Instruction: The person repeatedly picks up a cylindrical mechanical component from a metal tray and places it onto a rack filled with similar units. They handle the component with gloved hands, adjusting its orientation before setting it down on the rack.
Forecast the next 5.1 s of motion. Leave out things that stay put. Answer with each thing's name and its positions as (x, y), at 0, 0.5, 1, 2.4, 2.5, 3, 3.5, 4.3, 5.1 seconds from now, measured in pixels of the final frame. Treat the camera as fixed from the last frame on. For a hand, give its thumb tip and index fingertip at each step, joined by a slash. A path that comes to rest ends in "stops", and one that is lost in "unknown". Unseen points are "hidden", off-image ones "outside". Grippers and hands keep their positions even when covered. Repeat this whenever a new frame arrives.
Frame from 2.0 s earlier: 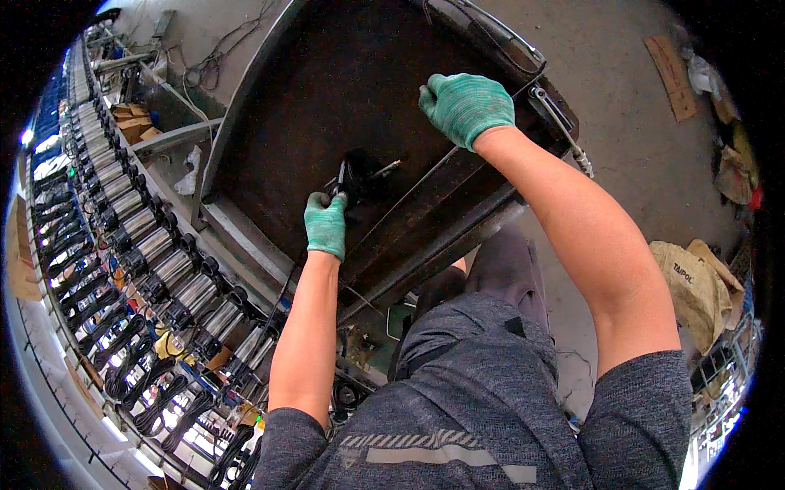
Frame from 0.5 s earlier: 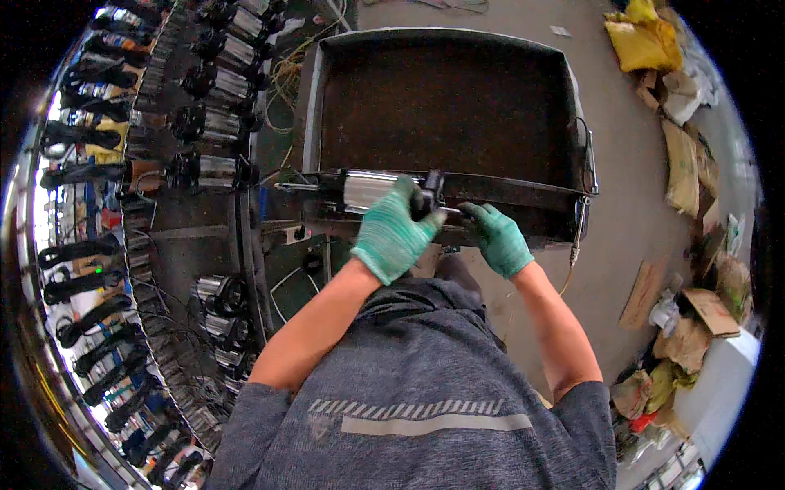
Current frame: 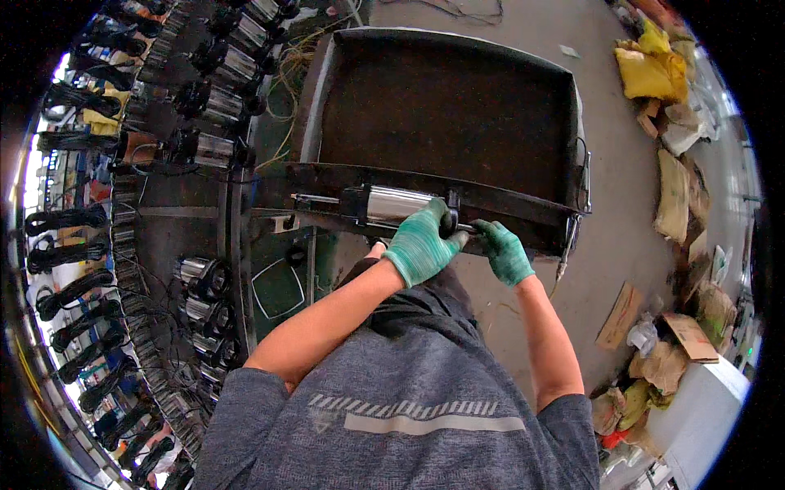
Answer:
T-handle socket wrench: (315, 198) (303, 201) (306, 199) (309, 204) (308, 205) (315, 200) (320, 201) (309, 171) (297, 173)
metal air valve stem fitting: (466, 228) (479, 232) (493, 238) (493, 236) (492, 234) hidden hidden hidden (476, 228)
left hand: (463, 238)/(446, 222) (314, 199)/(311, 187) (327, 182)/(328, 198) (322, 192)/(325, 189) (320, 200)/(322, 191) (320, 209)/(322, 193) (324, 205)/(327, 190) (289, 172)/(282, 165) (359, 223)/(365, 186)
right hand: (484, 243)/(476, 222) (446, 208)/(452, 192) (437, 196)/(445, 194) (436, 192)/(445, 192) (436, 191)/(445, 192) (439, 192)/(447, 194) (443, 191)/(449, 189) (443, 191)/(448, 190) (485, 216)/(495, 227)

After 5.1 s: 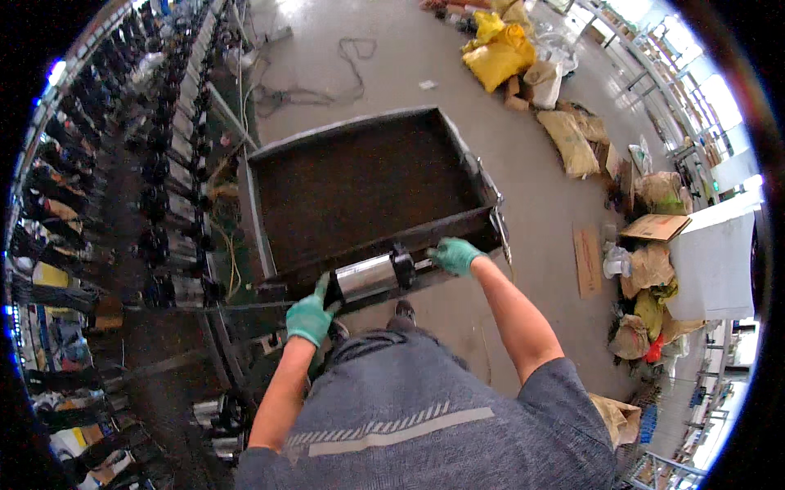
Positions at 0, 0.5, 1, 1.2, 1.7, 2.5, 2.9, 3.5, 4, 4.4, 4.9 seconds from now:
steel cylindrical pump with black ends and cable: (367, 277) (366, 277) (364, 277) (366, 276) (366, 276) (360, 277) (382, 274) (449, 241) (438, 243) (415, 250) (352, 277)
metal air valve stem fitting: (424, 263) (422, 263) (421, 264) (422, 264) (426, 263) (416, 264) (473, 227) hidden hidden hidden hidden
left hand: (335, 306)/(326, 275) (340, 307)/(327, 275) (338, 307)/(326, 276) (340, 306)/(328, 275) (340, 307)/(327, 276) (302, 311)/(295, 303) (253, 313)/(258, 319) (300, 315)/(310, 309) (308, 313)/(315, 309) (238, 300)/(262, 311) (216, 324)/(230, 329)
right hand: (426, 250)/(438, 255) (425, 267)/(423, 264) (424, 256)/(413, 249) (432, 271)/(421, 261) (425, 251)/(421, 259) (425, 258)/(417, 252) (485, 235)/(483, 229) (481, 238)/(484, 233) (451, 238)/(454, 232) (448, 234)/(455, 230) (392, 258)/(405, 245)

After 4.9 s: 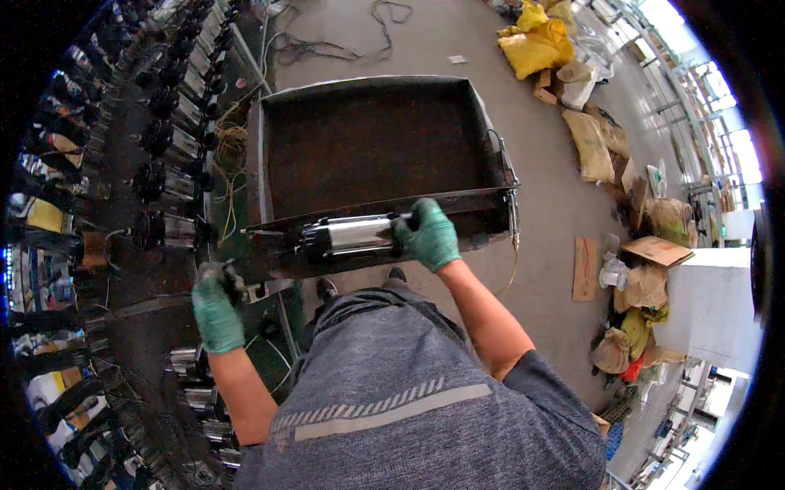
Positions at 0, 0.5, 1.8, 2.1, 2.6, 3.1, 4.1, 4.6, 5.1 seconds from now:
steel cylindrical pump with black ends and cable: (358, 234) (432, 221) (199, 309) (189, 310) (180, 319) stops
steel cylindrical pump with black ends and cable: (172, 230) (172, 230) (172, 230) (172, 230) (172, 230) (171, 228) (378, 236) (365, 235) (352, 233)
left hand: (206, 266)/(220, 272) (280, 250)/(290, 250) (87, 338)/(85, 347) (114, 326)/(111, 330) (147, 294)/(152, 287) (124, 219)/(140, 218) (289, 242)/(302, 249) (301, 251)/(299, 251) (328, 255)/(302, 240)
right hand: (401, 222)/(416, 212) (452, 221)/(459, 217) (230, 291)/(224, 284) (199, 310)/(195, 303) (304, 255)/(304, 252) (396, 264)/(393, 261) (406, 227)/(405, 216) (399, 220)/(406, 204) (504, 233)/(511, 233)

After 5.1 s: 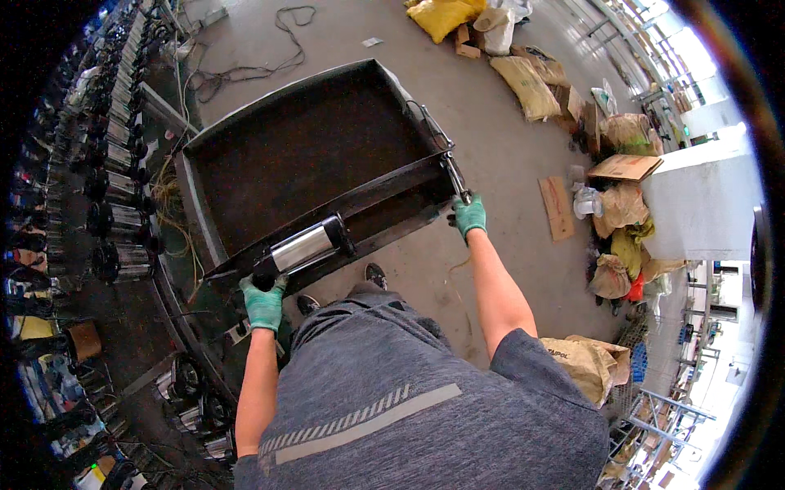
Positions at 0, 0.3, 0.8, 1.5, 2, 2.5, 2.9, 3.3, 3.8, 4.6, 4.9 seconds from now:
right hand: (454, 197)/(461, 194) (444, 182)/(445, 183) (373, 224)/(367, 220) (364, 213)/(370, 212) (368, 211)/(378, 231) (364, 210)/(364, 226) (372, 215)/(368, 221) (375, 215)/(369, 211) (372, 220)/(368, 213) (390, 231)/(365, 209) (389, 228)/(365, 207)

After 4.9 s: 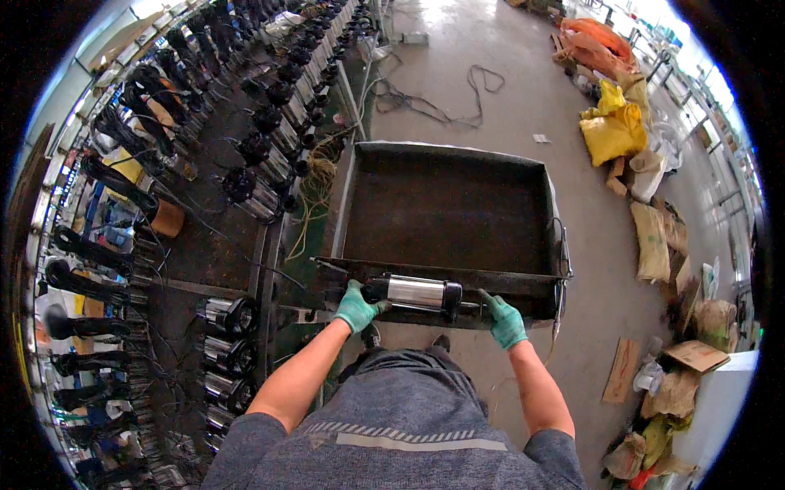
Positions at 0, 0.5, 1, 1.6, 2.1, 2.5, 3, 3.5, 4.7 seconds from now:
metal air nozzle with hose: (558, 309) (558, 309) (559, 271) (494, 327) (489, 329) (492, 330) (560, 281) (555, 306) (555, 306)
left hand: (389, 307)/(368, 288) (375, 302)/(360, 287) (377, 300)/(363, 284) (377, 301)/(358, 288) (378, 303)/(356, 287) (378, 302)/(359, 287) (379, 302)/(359, 287) (387, 301)/(364, 286) (332, 268)/(333, 267)
right hand: (488, 317)/(480, 290) (523, 303)/(533, 288) (550, 272)/(559, 271) (493, 295)/(484, 298) (490, 296)/(482, 299) (493, 297)/(487, 297) (561, 286)/(562, 284) (486, 260)/(494, 255) (451, 267)/(457, 268)

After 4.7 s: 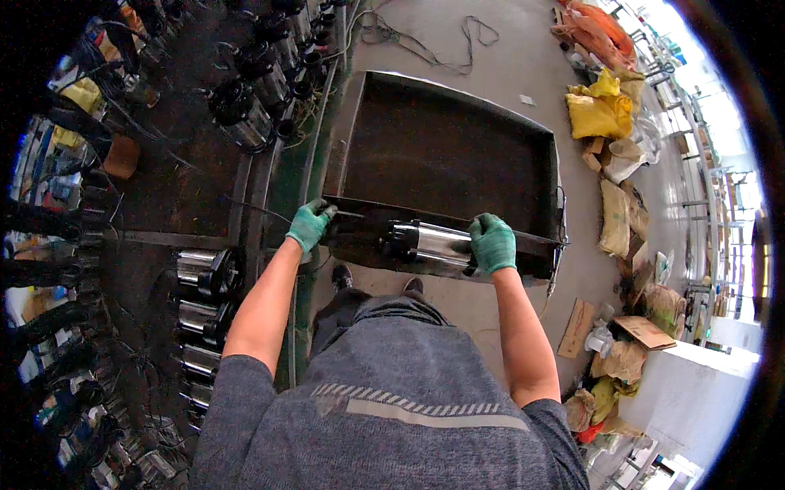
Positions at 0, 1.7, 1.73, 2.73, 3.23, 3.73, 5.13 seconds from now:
T-handle socket wrench: (342, 213) (362, 230) (362, 229) (369, 234) (365, 235) stops
left hand: (332, 208)/(331, 206) (350, 235)/(354, 217) (350, 234)/(354, 218) (358, 236)/(362, 221) (358, 234)/(361, 223) (351, 224)/(359, 223) (352, 220)/(350, 238)
right hand: (475, 221)/(478, 222) (474, 240)/(472, 236) (474, 240)/(472, 236) (474, 243)/(472, 238) stops

